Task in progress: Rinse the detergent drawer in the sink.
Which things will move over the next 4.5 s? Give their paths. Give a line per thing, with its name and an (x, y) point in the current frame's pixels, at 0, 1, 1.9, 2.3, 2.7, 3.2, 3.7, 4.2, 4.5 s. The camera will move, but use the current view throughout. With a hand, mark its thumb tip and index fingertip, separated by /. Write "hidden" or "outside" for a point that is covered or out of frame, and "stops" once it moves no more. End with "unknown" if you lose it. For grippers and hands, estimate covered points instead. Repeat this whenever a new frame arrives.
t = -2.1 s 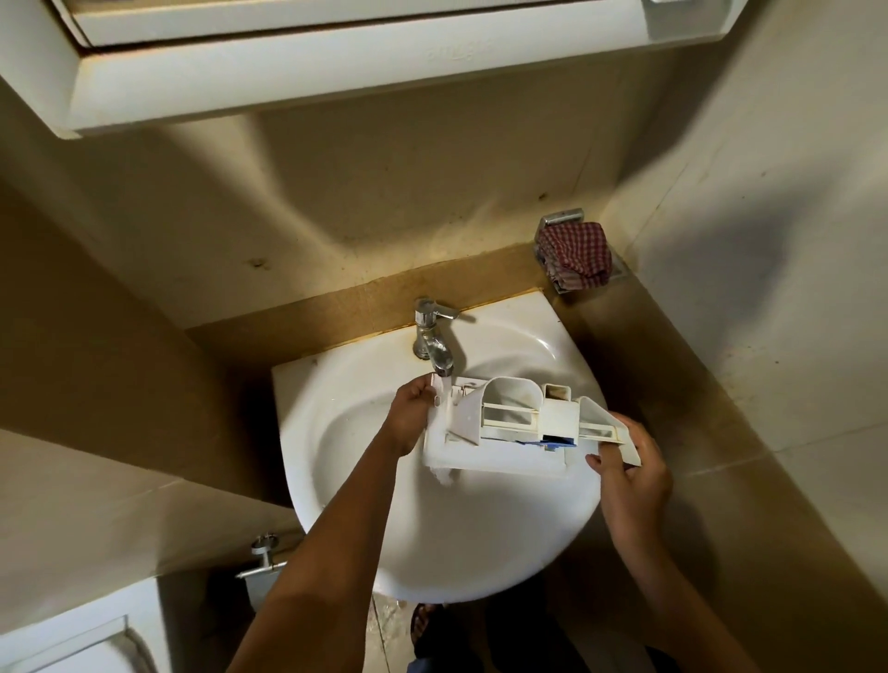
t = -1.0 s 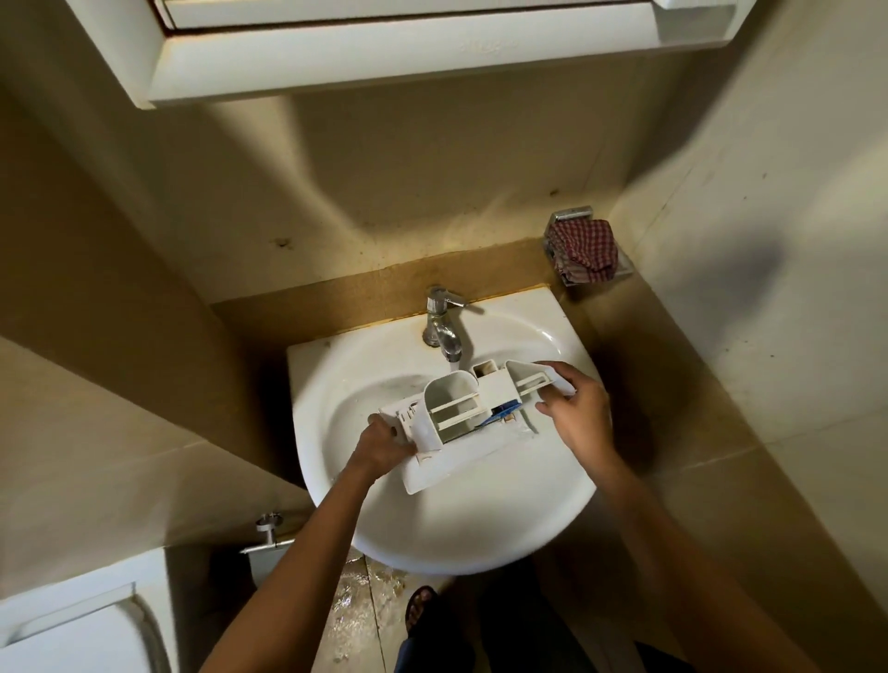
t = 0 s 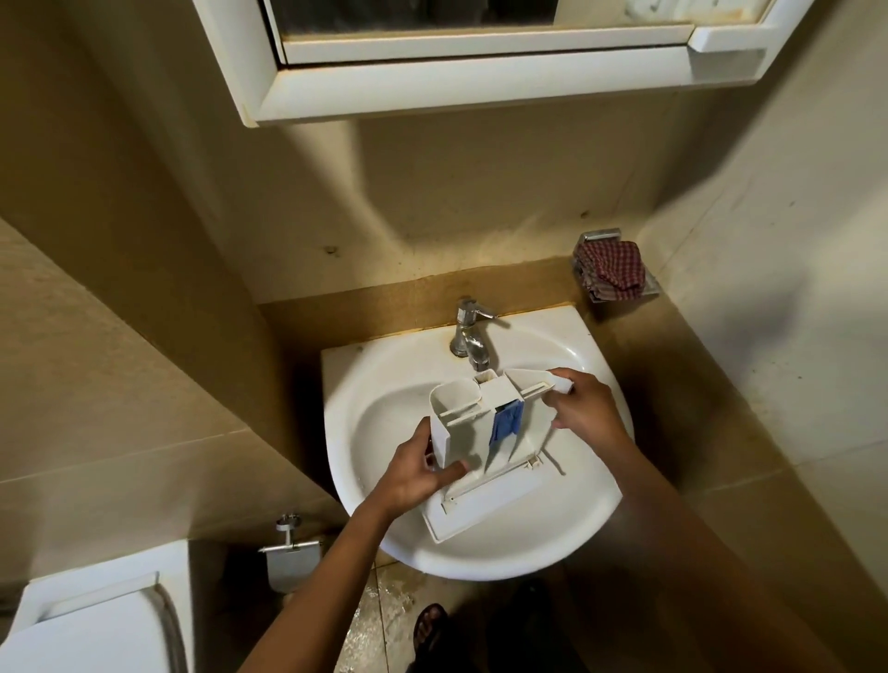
white plastic detergent drawer with blue insert: (493, 444) (509, 455) (491, 444) (477, 444) (469, 444) (480, 431) (473, 434) (448, 444) (437, 456)
left hand: (470, 466)/(454, 421) (465, 440)/(460, 428) (443, 430)/(448, 419) (430, 423)/(437, 420) (418, 435)/(427, 415) (433, 448)/(436, 398) (428, 420)/(437, 397) (419, 390)/(417, 378) (422, 395)/(419, 388)
right hand: (549, 393)/(541, 376) (541, 377)/(553, 379) (536, 387)/(543, 387) (532, 393)/(537, 391) (526, 389)/(534, 393) (532, 405)/(532, 361) (511, 374)/(510, 380) (500, 373)/(503, 372) (504, 403)/(489, 391)

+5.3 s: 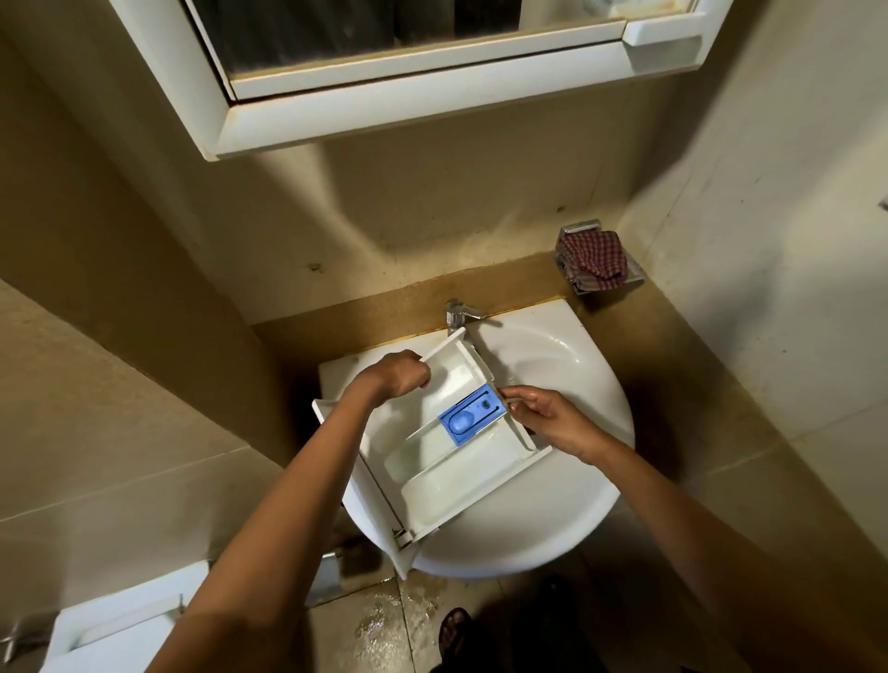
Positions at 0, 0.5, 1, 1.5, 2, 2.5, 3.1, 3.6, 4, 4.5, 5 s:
white plastic detergent drawer with blue insert: (430, 447) (434, 451) (446, 458) (454, 455) (427, 451) (401, 459) (416, 461) (440, 457) (451, 459) (464, 462) (467, 447)
left hand: (423, 379)/(422, 378) (437, 370)/(432, 374) (465, 381)/(453, 367) (446, 417)/(371, 353) (393, 438)/(352, 414) (387, 449)/(315, 447) (398, 447)/(342, 455) (417, 437)/(387, 459) (427, 442)/(408, 463) (437, 436)/(426, 460) (431, 425)/(426, 454)
right hand: (508, 407)/(494, 394) (502, 400)/(497, 404) (490, 419)/(496, 420) (510, 427)/(513, 428) (476, 415)/(472, 433) (488, 395)/(480, 391) (469, 394)/(462, 384) (478, 397)/(466, 394) (468, 403)/(466, 402) (471, 405)/(468, 392) (499, 402)/(492, 382)

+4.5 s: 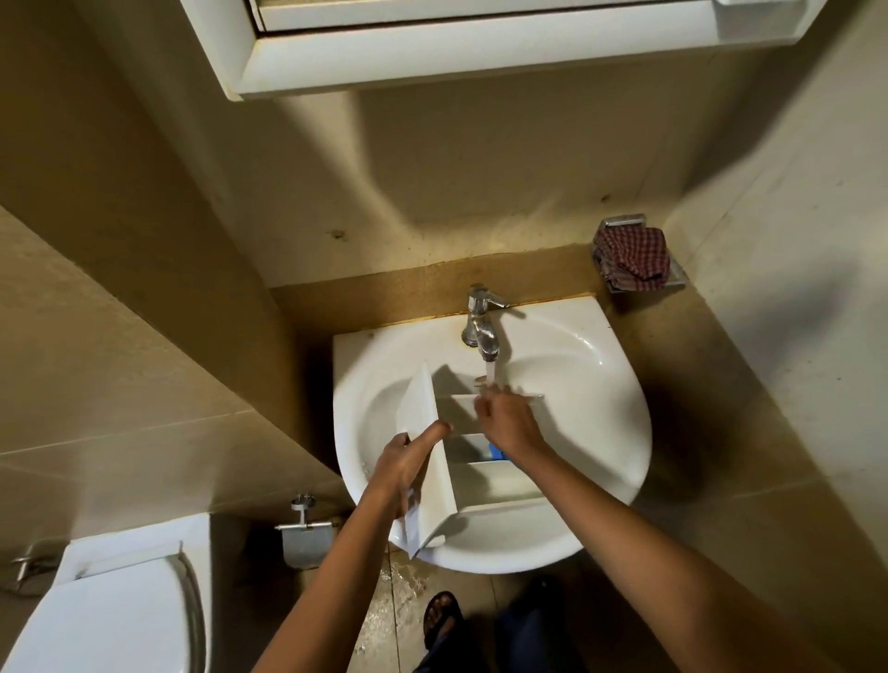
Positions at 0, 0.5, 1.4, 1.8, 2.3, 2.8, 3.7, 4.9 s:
white plastic detergent drawer with blue insert: (469, 452) (474, 438) (464, 445) (470, 437) (480, 446) (508, 438) (520, 434) (512, 433)
left hand: (445, 423)/(430, 446) (440, 411)/(431, 440) (434, 406)/(424, 432) (430, 413)/(427, 438) (438, 405)/(462, 430) (454, 407)/(471, 443) (472, 397)/(475, 429) (480, 395)/(471, 395)
right hand: (484, 395)/(482, 382) (513, 396)/(508, 375) (447, 411)/(438, 416) (488, 365)/(478, 359) (456, 397)/(438, 408) (544, 378)/(552, 369) (569, 351)/(573, 336) (560, 383)/(567, 384)

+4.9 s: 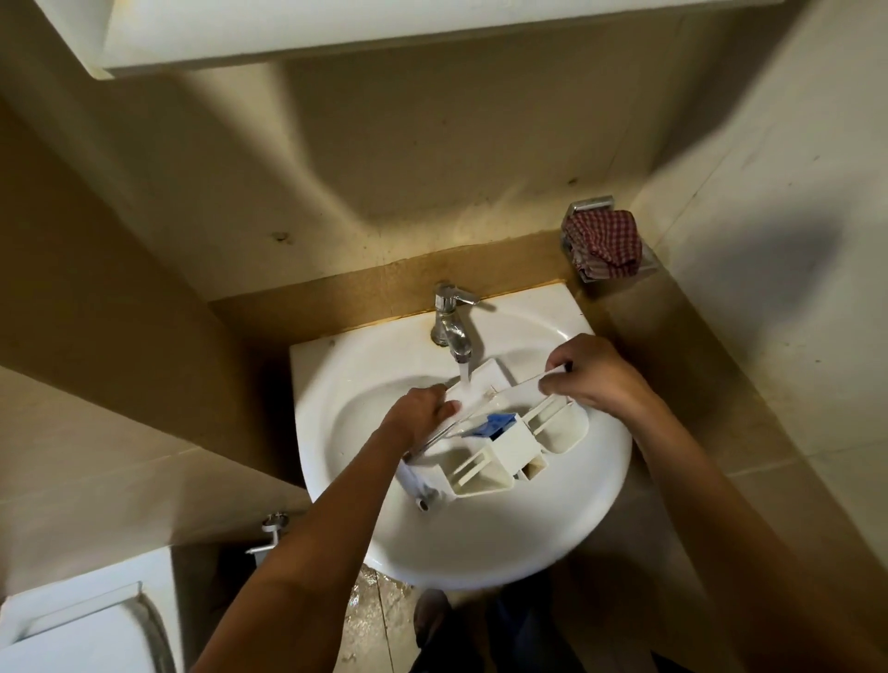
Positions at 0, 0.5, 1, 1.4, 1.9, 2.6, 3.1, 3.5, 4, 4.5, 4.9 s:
white plastic detergent drawer with blue insert: (493, 437) (490, 446) (499, 449) (503, 451) (507, 444) (472, 429) (465, 439) (463, 439) (460, 439) stops
left hand: (456, 398)/(445, 397) (447, 405)/(454, 404) (449, 427)/(461, 446) (446, 404)/(469, 419) (448, 407)/(464, 414) (413, 413)/(426, 435) (422, 410)/(425, 442) (421, 408)/(419, 446) (424, 408)/(409, 449) (420, 406)/(407, 446) (416, 405)/(404, 446)
right hand: (540, 384)/(547, 385) (550, 392)/(560, 385) (571, 398)/(570, 377) (441, 424)/(458, 384) (446, 416)/(452, 379) (431, 466)/(418, 427) (433, 415)/(444, 428) (466, 402)/(474, 402) (463, 386)/(460, 388) (456, 365)/(445, 360) (449, 429)/(449, 442)

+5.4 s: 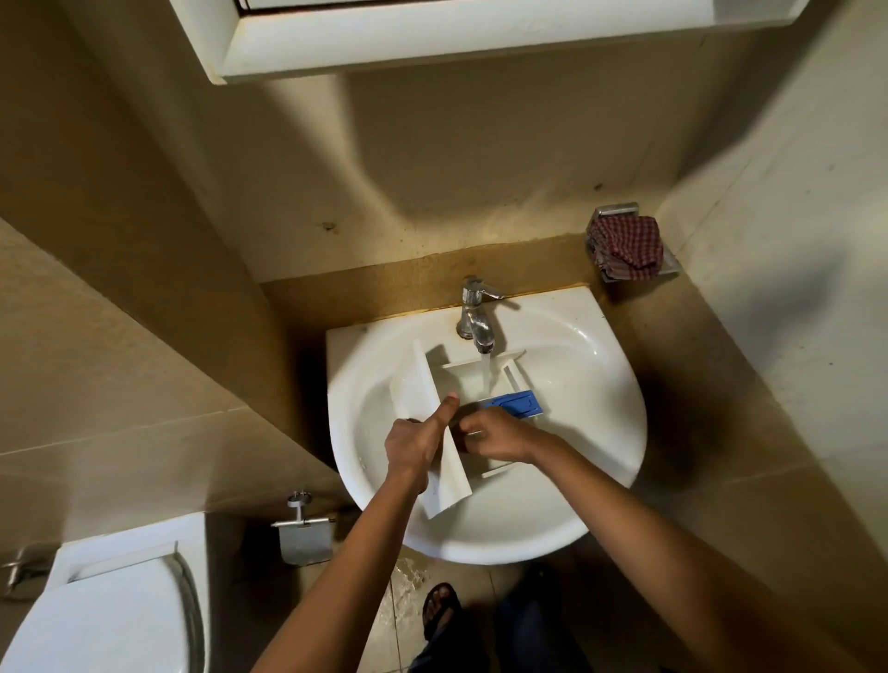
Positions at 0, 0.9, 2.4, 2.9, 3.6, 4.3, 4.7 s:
white plastic detergent drawer with blue insert: (469, 420) (460, 426) (424, 432) (439, 430) (449, 425) (434, 418) (433, 417)
left hand: (452, 391)/(436, 433) (446, 387)/(429, 430) (456, 423)/(385, 412) (454, 414)/(413, 428) (474, 396)/(433, 403) (408, 408)/(413, 401) (422, 398)/(419, 400)
right hand: (459, 442)/(456, 451) (461, 390)/(454, 396) (477, 365)/(478, 358) (498, 357)/(487, 356) (487, 364)/(479, 354) (479, 365)/(472, 360) (433, 408)/(424, 378)

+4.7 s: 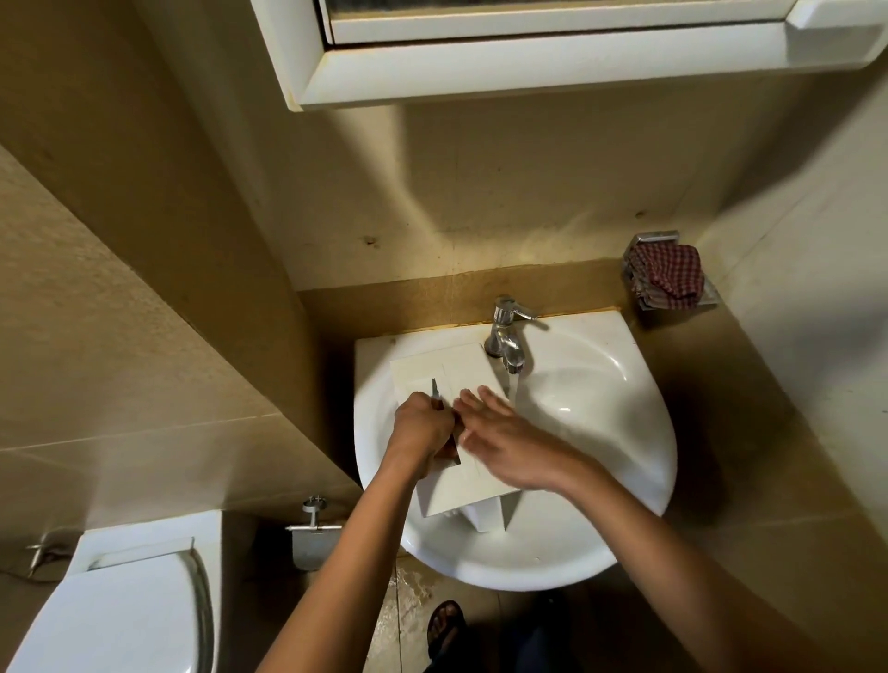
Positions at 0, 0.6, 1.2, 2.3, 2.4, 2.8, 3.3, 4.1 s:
left hand: (450, 415)/(447, 418) (442, 411)/(443, 419) (437, 424)/(434, 427) (458, 439)/(447, 423) (461, 441)/(447, 423) (480, 444)/(459, 431) (454, 434)/(442, 422) (438, 424)/(440, 424)
right hand: (462, 427)/(454, 396) (479, 464)/(472, 409) (453, 452)/(437, 408) (504, 375)/(498, 371) (498, 369)/(488, 365) (425, 370)/(408, 348) (450, 406)/(440, 367) (555, 403)/(544, 400)

